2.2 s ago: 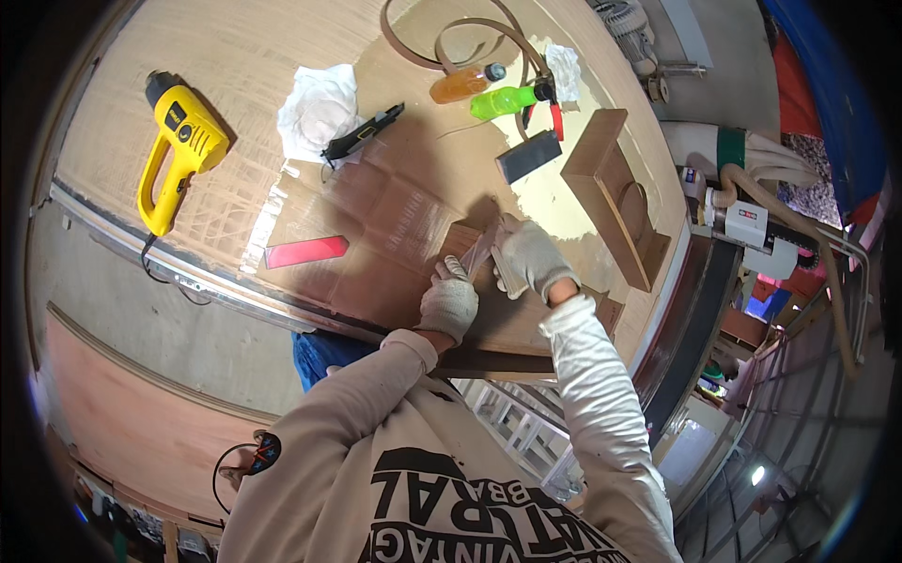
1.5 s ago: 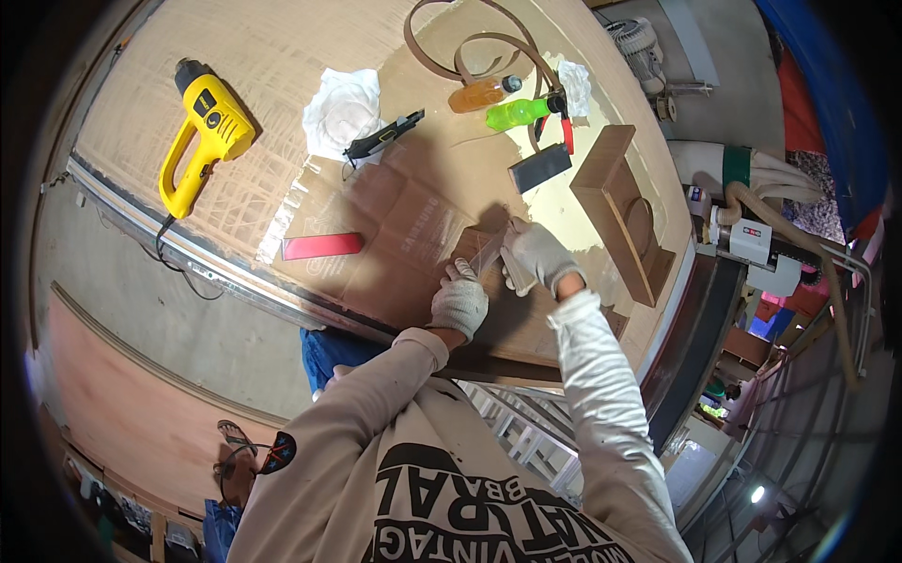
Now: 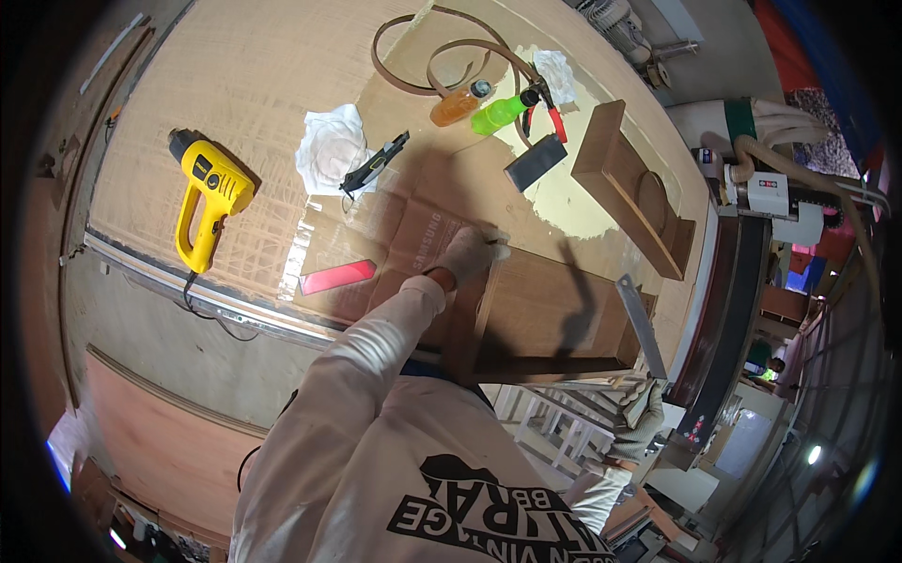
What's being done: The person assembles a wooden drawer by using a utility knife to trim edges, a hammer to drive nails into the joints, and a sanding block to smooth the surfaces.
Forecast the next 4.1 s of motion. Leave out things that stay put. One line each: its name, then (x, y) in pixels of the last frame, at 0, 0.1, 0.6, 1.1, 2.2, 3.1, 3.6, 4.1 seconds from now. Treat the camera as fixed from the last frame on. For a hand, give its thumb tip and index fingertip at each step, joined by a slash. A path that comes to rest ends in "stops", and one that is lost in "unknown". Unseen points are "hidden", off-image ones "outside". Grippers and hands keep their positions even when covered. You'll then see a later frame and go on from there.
metal try square: (641, 331) (645, 345) (632, 350) (621, 362) (502, 392) (439, 415) (495, 345) (486, 344)
left hand: (508, 251)/(506, 242) (508, 238)/(505, 236) (427, 295)/(425, 301) (466, 297)/(458, 268) (367, 306)/(364, 277) (425, 373)/(437, 368) (488, 300)/(497, 304) (473, 301)/(485, 304)
right hand: (661, 388)/(652, 377) (654, 403)/(647, 390) (646, 400)/(639, 390) (625, 406)/(623, 388) (504, 457)/(516, 429) (484, 486)/(557, 455) (540, 345)/(539, 327) (529, 331)/(527, 317)

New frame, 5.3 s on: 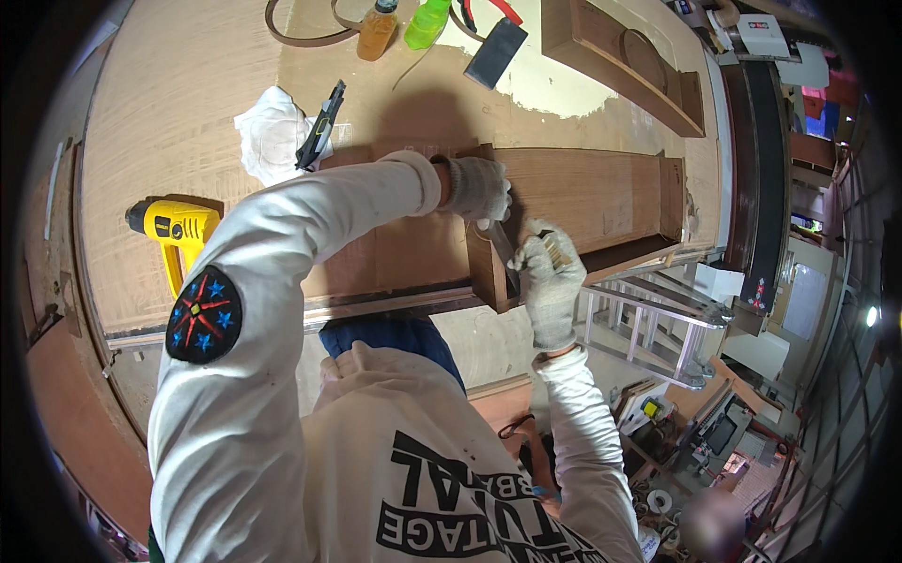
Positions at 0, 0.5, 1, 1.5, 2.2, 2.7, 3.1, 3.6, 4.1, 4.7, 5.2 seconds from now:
metal try square: (505, 253) (500, 252) (504, 265) (505, 265) (500, 286) (502, 300) (509, 303) (503, 308) (507, 311) (608, 389) (625, 391)
left hand: (484, 220)/(487, 213) (484, 218)/(485, 211) (489, 234)/(490, 225) (487, 231)/(489, 224) (488, 247)/(488, 239) (489, 261)/(490, 256) (494, 268)/(495, 258) (490, 274)/(491, 264) (487, 272)/(498, 264) (487, 302)/(479, 263) (474, 314)/(462, 294)
right hand: (530, 244)/(531, 225) (522, 265)/(523, 251) (529, 277)/(531, 260) (530, 283)/(532, 267) (523, 300)/(524, 288) (527, 320)/(527, 307) (532, 314)/(533, 303) (529, 328)/(533, 315) (533, 327)/(534, 312) (647, 428)/(642, 409) (654, 402)/(654, 387)

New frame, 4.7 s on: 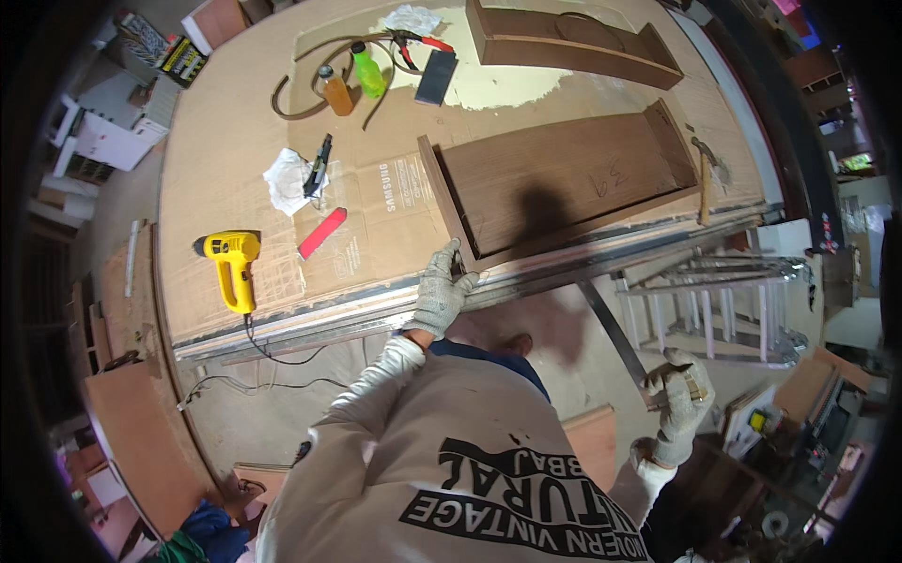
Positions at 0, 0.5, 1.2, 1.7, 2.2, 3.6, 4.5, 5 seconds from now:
metal try square: (620, 342) (652, 347) (494, 295) (372, 184) (388, 167) stops
black utility knife: (318, 166) (318, 166) (318, 166) (318, 166) (342, 154) (581, 244) (629, 242) (563, 261)
left hand: (474, 279)/(456, 242) (462, 291)/(440, 269) (438, 318)/(404, 306) (406, 420)/(395, 421) (419, 416)/(413, 416) (540, 267)/(543, 263) (449, 252)/(449, 250) (466, 256)/(468, 256)
right hand: (675, 376)/(669, 357) (700, 356)/(693, 336) (578, 280)/(558, 234) (361, 244)/(336, 232) (340, 158)/(354, 154) (579, 267)/(571, 279) (621, 277)/(600, 260) (560, 312)/(557, 280)

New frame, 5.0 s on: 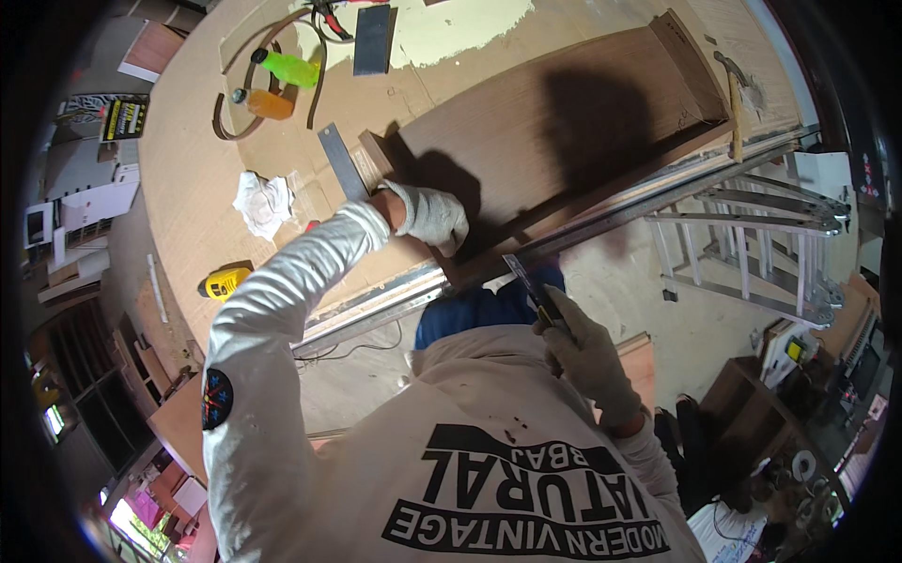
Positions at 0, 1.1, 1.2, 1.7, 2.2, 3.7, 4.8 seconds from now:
black utility knife: (540, 298) (496, 290) (479, 284) (440, 262) (432, 256) (439, 252) (434, 227)
left hand: (448, 256)/(453, 250) (451, 262)/(455, 257) (455, 260)/(453, 256) (453, 264)/(455, 259) (456, 270)/(454, 260) (454, 269)/(459, 260) (386, 363)/(388, 363)
right hand: (549, 334)/(548, 288) (516, 313)/(511, 279) (505, 317)/(506, 283) (474, 307)/(481, 296) (465, 306)/(472, 300) (445, 336)/(465, 294) (493, 244)/(487, 214)

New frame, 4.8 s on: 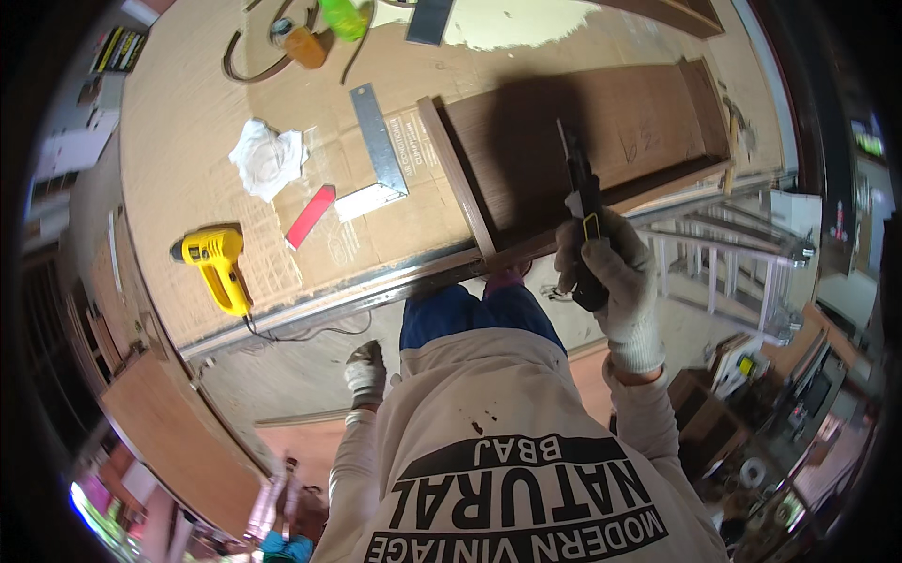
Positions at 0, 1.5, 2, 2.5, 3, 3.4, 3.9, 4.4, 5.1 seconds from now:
black utility knife: (584, 211) (633, 239) (581, 251) (538, 269) (519, 273) (510, 269) (514, 272) (535, 243) (553, 242)
left hand: (378, 348)/(379, 348) (500, 245)/(494, 243) (509, 253)/(504, 247) (513, 258)/(508, 251) (511, 253)/(507, 248) (509, 255)/(509, 249) (521, 236)/(523, 232) (516, 252)/(509, 242) (521, 264)/(473, 287)
right hand: (601, 236)/(581, 208) (642, 253)/(616, 237) (590, 256)/(562, 238) (579, 248)/(548, 254) (543, 257)/(531, 252) (526, 257)/(517, 244) (532, 258)/(519, 255) (557, 244)/(524, 235) (578, 249)/(557, 239)

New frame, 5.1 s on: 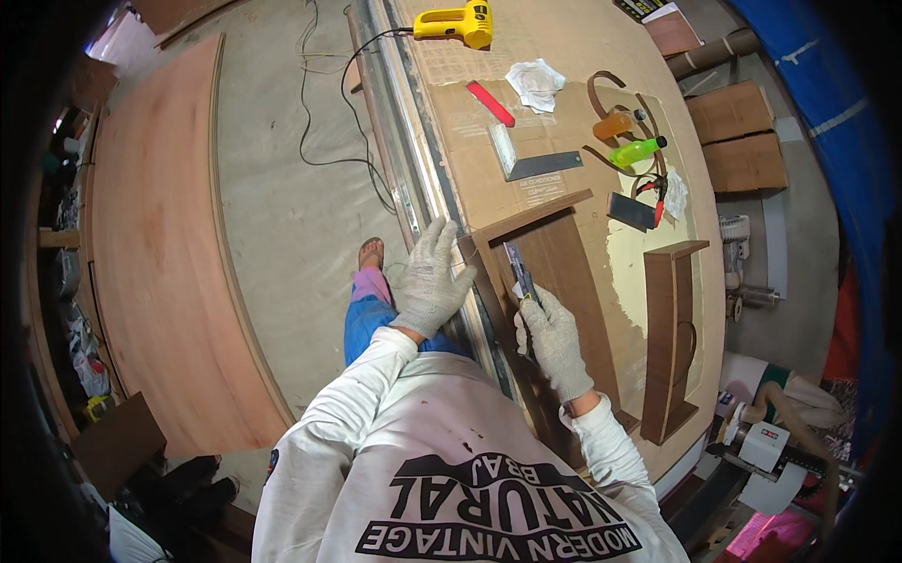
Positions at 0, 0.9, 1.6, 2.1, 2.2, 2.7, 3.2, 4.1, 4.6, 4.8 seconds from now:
black utility knife: (523, 283) (528, 304) (508, 276) (491, 255) (489, 254) (488, 251) stops
left hand: (470, 272)/(451, 226) (503, 312)/(503, 301) (502, 282)/(511, 282) (504, 276)/(480, 268) (514, 276)/(478, 266) (512, 278)/(477, 252) stops
right hand: (526, 304)/(520, 290) (534, 317)/(525, 311) (552, 300)/(521, 274) (535, 259)/(511, 243) (533, 257)/(510, 241) (527, 254)/(509, 240) (517, 251)/(508, 238) (521, 260)/(506, 241) (521, 260)/(506, 241) (517, 253)/(502, 235)

